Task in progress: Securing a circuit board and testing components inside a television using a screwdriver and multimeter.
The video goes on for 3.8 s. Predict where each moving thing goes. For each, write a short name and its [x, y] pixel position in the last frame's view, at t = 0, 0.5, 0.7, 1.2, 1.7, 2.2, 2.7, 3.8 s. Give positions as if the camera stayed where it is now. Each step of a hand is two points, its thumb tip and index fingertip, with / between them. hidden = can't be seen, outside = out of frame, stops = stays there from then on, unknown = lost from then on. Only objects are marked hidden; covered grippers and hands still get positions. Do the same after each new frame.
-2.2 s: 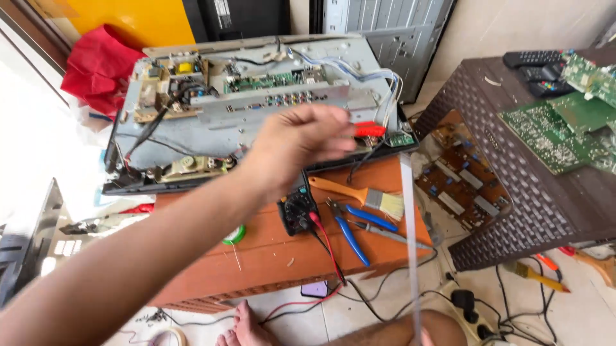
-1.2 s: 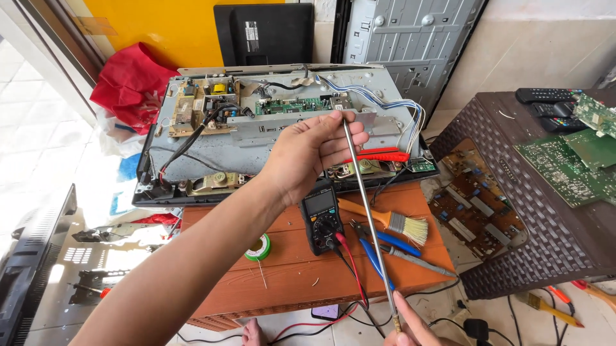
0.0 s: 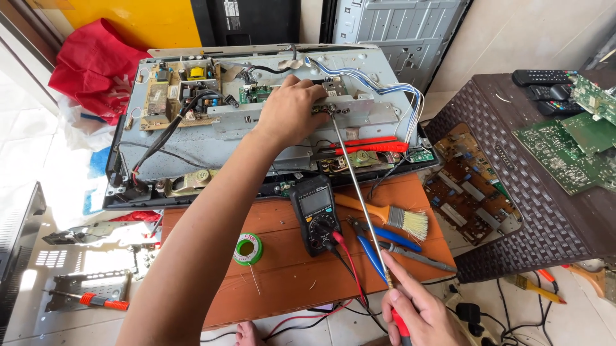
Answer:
long screwdriver with red and black handle: [372, 231] [373, 232] [373, 232] [371, 233] [369, 233] [367, 233] [362, 233] [359, 232]
right hand: [393, 297]/[380, 257] [392, 295]/[380, 254] [392, 296]/[379, 253] [390, 291]/[380, 251] [391, 289]/[375, 248] [387, 290]/[370, 251] [382, 289]/[356, 264] [376, 271]/[362, 278]

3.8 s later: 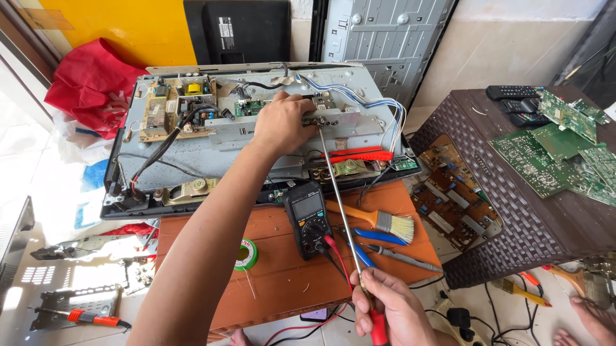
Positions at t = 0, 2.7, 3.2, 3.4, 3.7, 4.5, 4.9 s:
long screwdriver with red and black handle: [349, 235] outside hidden hidden hidden hidden hidden
small red screwdriver with taped shaft: hidden [377, 252] [375, 249] [372, 235] [370, 221] [357, 152] [333, 149]
right hand: [367, 274]/[354, 281] outside [398, 228]/[395, 225] [358, 219]/[359, 213] [366, 201]/[366, 202] [372, 175]/[373, 167] [338, 162]/[341, 160]

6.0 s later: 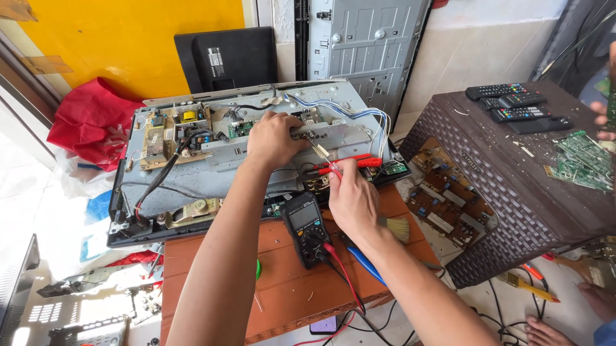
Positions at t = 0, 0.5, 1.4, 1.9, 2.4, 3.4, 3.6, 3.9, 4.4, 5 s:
right hand: [332, 175]/[338, 171] [326, 177]/[332, 170] [324, 172]/[334, 167] [331, 174]/[334, 167] [328, 173]/[333, 172] [326, 174]/[328, 169] [333, 160]/[322, 169] [326, 169]/[324, 165] [329, 164]/[321, 162] [334, 159]/[323, 159]

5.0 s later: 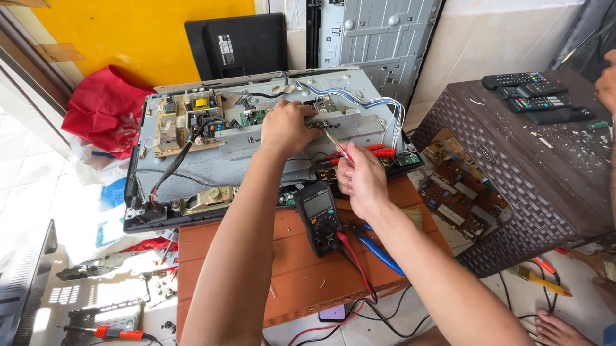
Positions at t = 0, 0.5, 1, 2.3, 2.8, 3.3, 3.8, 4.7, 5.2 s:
small red screwdriver with taped shaft: [344, 153] [346, 152] [336, 151] [337, 152] [333, 148] [331, 149] [331, 151] [332, 151] [333, 146]
right hand: [349, 147]/[338, 147] [349, 148]/[339, 145] [339, 154]/[334, 148] [342, 148]/[336, 146] [340, 150]/[335, 146] [334, 152]/[334, 150] stops

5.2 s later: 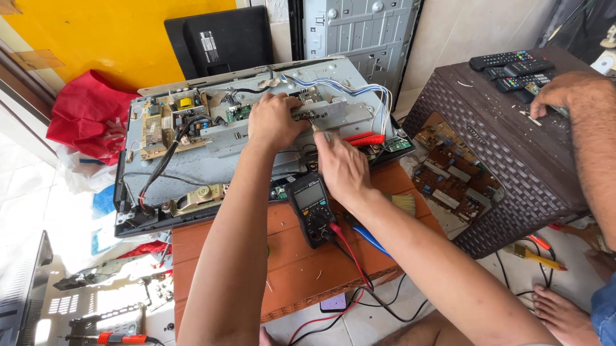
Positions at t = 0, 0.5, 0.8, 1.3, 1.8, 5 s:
small red screwdriver with taped shaft: [320, 136] [337, 136] [338, 115] [350, 144] [387, 191] [370, 135]
left hand: [307, 123]/[300, 107] [308, 122]/[300, 104] [333, 100]/[331, 105] [334, 123]/[333, 141] [222, 255]/[195, 249] [79, 344]/[62, 328]
right hand: [322, 145]/[317, 134] [340, 122]/[334, 126] [343, 124]/[344, 118] [345, 150]/[351, 142] [400, 199]/[392, 197] [363, 152]/[369, 129]

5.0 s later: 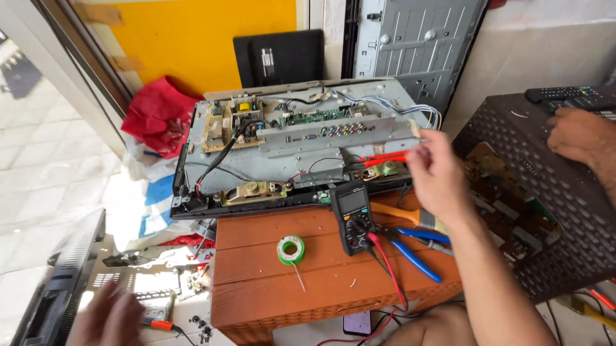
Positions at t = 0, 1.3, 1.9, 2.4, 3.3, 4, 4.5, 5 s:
small red screwdriver with taped shaft: [421, 140] [394, 150] [389, 150] [385, 151] [378, 150] [377, 149] [377, 159] [379, 163]
left hand: [127, 301]/[115, 284] [350, 116]/[355, 120] [353, 122]/[357, 120] [333, 130]/[333, 113] [349, 136]/[348, 134] [367, 144]/[365, 155] [366, 143]/[364, 156] [364, 139]/[366, 151]
right hand: [411, 156]/[420, 135] [391, 157]/[390, 150] [390, 157]/[389, 151] [388, 160]/[389, 155] [383, 155]/[381, 151] [380, 154]/[376, 152] [374, 169]/[378, 159] [376, 173]/[381, 161]

